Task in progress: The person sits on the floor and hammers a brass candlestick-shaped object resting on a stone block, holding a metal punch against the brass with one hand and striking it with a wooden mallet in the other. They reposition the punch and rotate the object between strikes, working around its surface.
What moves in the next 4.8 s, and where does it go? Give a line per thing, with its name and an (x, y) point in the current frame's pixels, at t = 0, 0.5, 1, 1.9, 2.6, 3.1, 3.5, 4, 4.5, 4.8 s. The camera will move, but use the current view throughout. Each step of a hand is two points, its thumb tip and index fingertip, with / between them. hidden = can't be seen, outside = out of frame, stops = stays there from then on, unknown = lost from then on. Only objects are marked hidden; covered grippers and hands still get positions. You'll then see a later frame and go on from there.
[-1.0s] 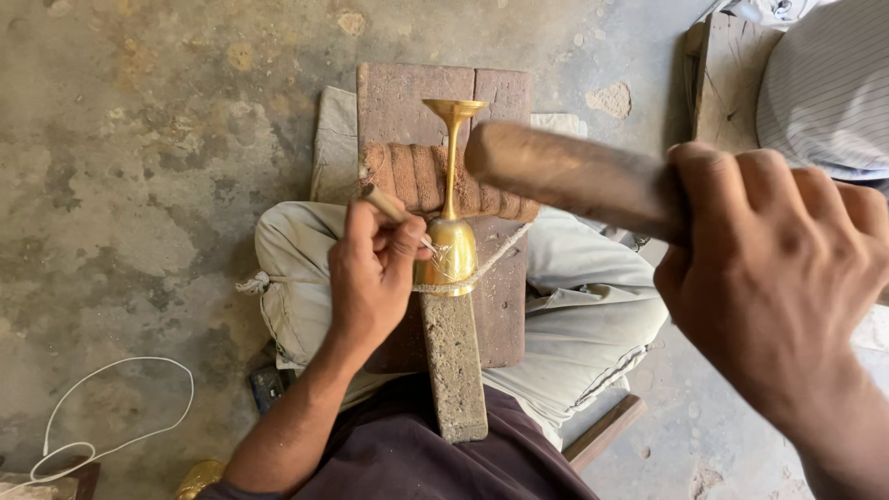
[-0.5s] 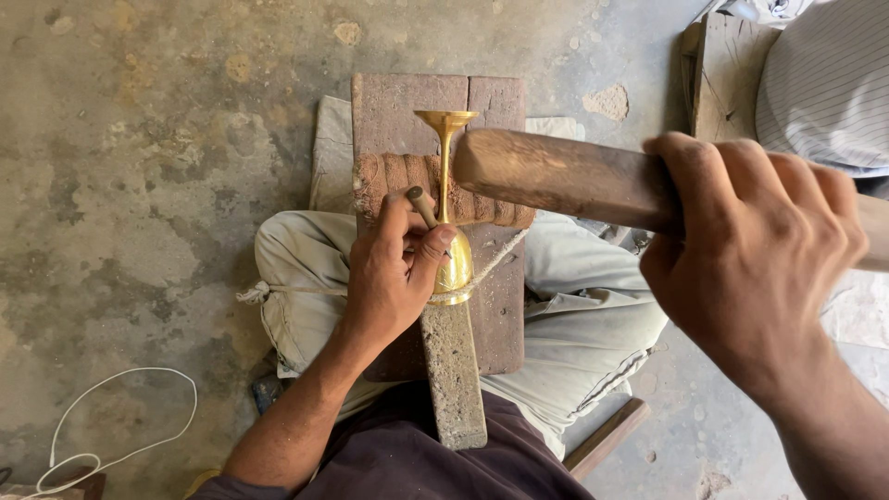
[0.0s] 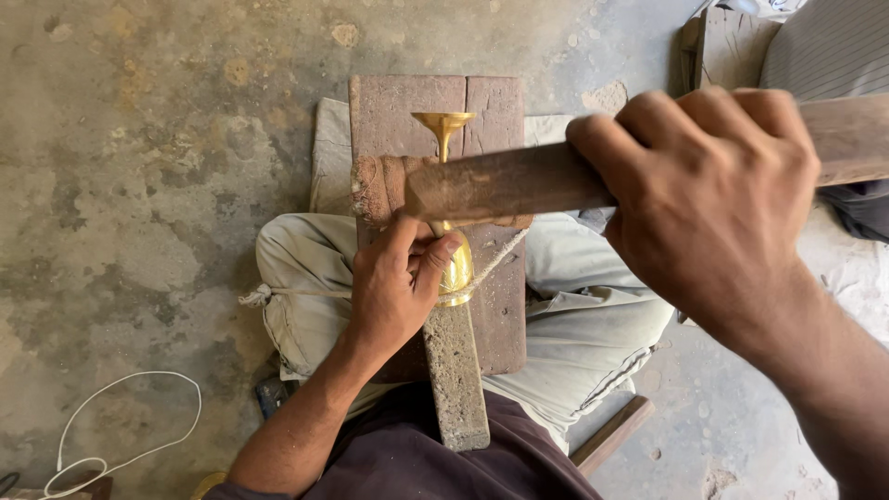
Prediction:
wooden mallet stick: (653, 161) (650, 174) (682, 226) (643, 238) (666, 215) (635, 136) (644, 181) (679, 214) (633, 205) (647, 151)
metal punch: (433, 231) (464, 233) (503, 225) (507, 235) (450, 224) (443, 236) (466, 236) (487, 235) (469, 238) (458, 228)
left hand: (456, 240)/(436, 238) (482, 245)/(466, 220) (506, 243)/(509, 200) (504, 248)/(518, 214) (469, 239)/(451, 219) (461, 249)/(446, 226) (480, 255)/(461, 229) (484, 251)/(488, 217) (479, 254)/(462, 226) (470, 252)/(453, 226)
right hand: (610, 149)/(593, 121) (646, 180)/(643, 146) (673, 250)/(682, 200) (646, 248)/(649, 214) (651, 231)/(660, 185) (607, 187)/(633, 141) (636, 192)/(624, 152) (644, 241)/(653, 200) (637, 206)/(620, 179) (618, 192)/(628, 147)

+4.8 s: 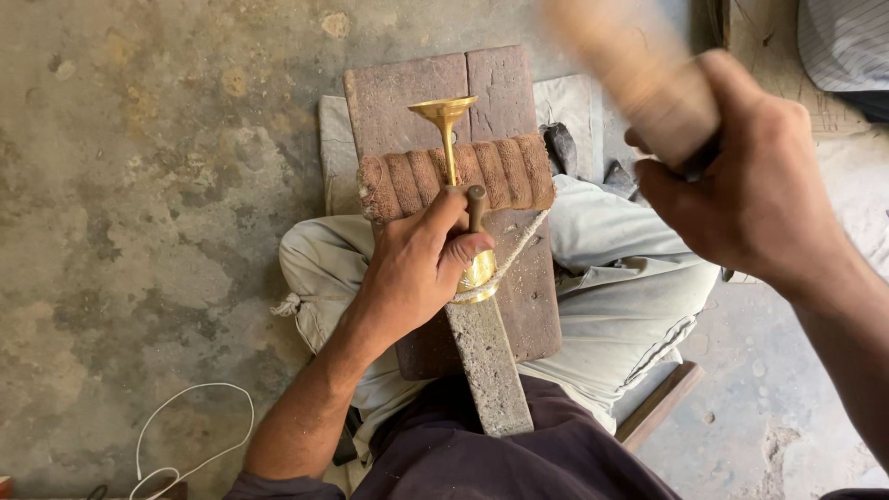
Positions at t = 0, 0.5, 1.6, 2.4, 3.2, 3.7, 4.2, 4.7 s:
wooden mallet stick: (674, 111) (696, 193) (696, 166) (669, 181) (673, 166) (686, 134) (683, 115) (668, 150)
metal punch: (476, 218) (448, 207) (492, 220) (490, 228) (492, 220) (488, 216) (482, 216) (480, 224)
left hand: (491, 241)/(471, 216) (473, 223)/(453, 211) (502, 247)/(481, 212) (501, 247)/(481, 210) (502, 247)/(482, 210) (499, 242)/(477, 209) (498, 241)/(476, 207) (497, 240)/(473, 214)
right hand: (645, 161)/(652, 109) (698, 197)/(687, 162) (672, 206)/(680, 146) (678, 195)/(653, 130) (685, 172)/(665, 126) (676, 170)/(668, 104) (680, 163)/(658, 113) (679, 149)/(653, 100)

